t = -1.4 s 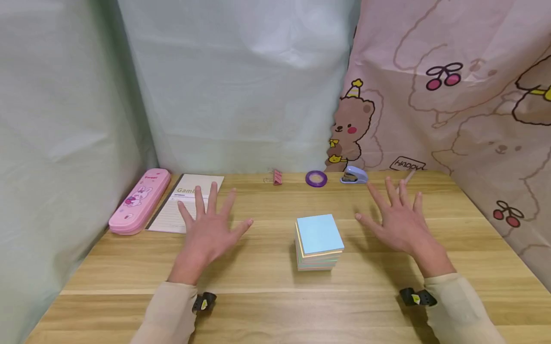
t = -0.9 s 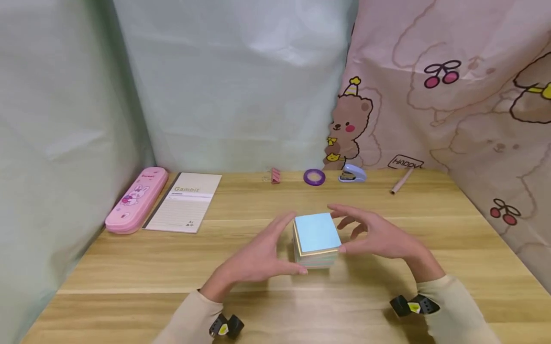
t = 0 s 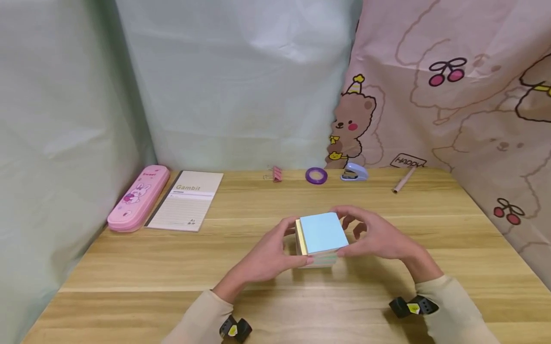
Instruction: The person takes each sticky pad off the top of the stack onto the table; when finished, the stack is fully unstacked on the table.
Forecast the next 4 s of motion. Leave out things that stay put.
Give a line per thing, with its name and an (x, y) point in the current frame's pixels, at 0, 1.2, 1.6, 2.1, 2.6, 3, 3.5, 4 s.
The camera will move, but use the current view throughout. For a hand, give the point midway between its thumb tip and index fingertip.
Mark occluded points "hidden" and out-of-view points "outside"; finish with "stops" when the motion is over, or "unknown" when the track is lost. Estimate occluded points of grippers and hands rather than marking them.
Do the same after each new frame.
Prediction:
blue sticky note pad: (324, 232) (291, 189) (279, 194) (270, 198) stops
right hand: (325, 231) (290, 187) (278, 192) (270, 197) (267, 198) (271, 190) (307, 183) (328, 223)

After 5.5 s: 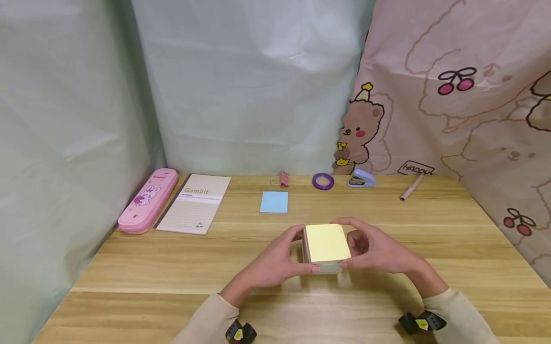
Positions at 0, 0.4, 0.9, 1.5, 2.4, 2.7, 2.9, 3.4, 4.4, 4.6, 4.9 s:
yellow sticky note pad: (328, 243) (330, 242) (336, 227) (328, 195) (311, 204) stops
right hand: (328, 245) (331, 244) (337, 229) (328, 196) (310, 203) (308, 204) (307, 204) (307, 203) (331, 209) (333, 223) (331, 236)

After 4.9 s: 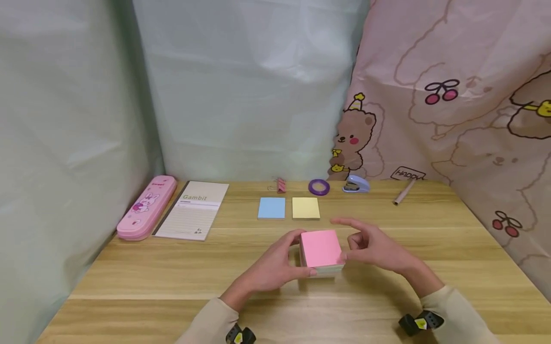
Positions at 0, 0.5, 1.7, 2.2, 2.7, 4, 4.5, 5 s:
pink sticky note pad: (322, 247) (323, 248) (324, 248) (326, 247) (331, 242) (338, 209) stops
right hand: (327, 239) (325, 248) (324, 250) (327, 248) (332, 241) (338, 208) stops

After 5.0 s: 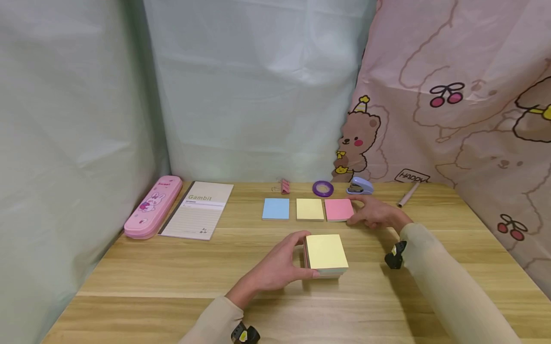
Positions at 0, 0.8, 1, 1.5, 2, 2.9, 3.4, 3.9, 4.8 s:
yellow sticky note pad: (326, 251) (326, 251) (326, 251) (326, 251) (326, 251) (327, 250) (330, 249) (334, 247) (345, 239)
right hand: (338, 211) (340, 204) (339, 202) (339, 214) (334, 240) (326, 253) (329, 252) (334, 248) (345, 239)

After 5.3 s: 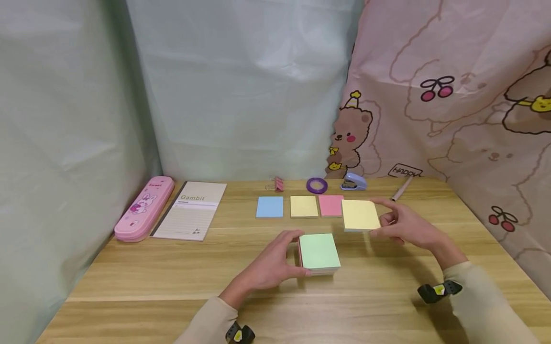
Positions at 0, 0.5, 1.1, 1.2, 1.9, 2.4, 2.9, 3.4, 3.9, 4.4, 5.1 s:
yellow sticky note pad: (361, 215) (371, 206) (367, 212) (367, 210) (364, 204) stops
green sticky note pad: (319, 250) (319, 250) (319, 250) (319, 250) (319, 250) (319, 250) (319, 250) (320, 250) (320, 249) (321, 248) (335, 241)
right hand: (361, 217) (372, 208) (369, 213) (368, 212) (363, 206) (360, 195) (331, 231) (320, 252) (319, 250) (320, 250) (333, 241)

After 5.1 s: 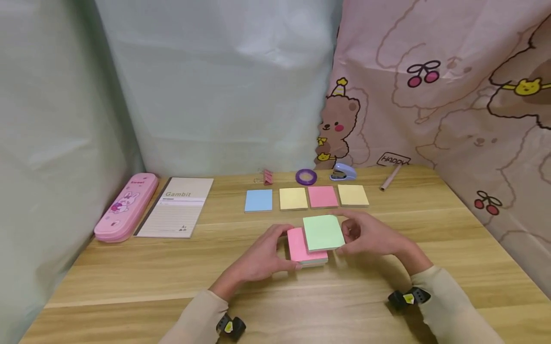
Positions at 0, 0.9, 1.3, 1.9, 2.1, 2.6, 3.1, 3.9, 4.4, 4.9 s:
green sticky note pad: (324, 233) (340, 221) (356, 213) (364, 224) stops
right hand: (323, 233) (339, 222) (354, 215) (363, 224) (364, 225) (364, 226) (365, 225) (330, 225) (308, 243) (306, 247)

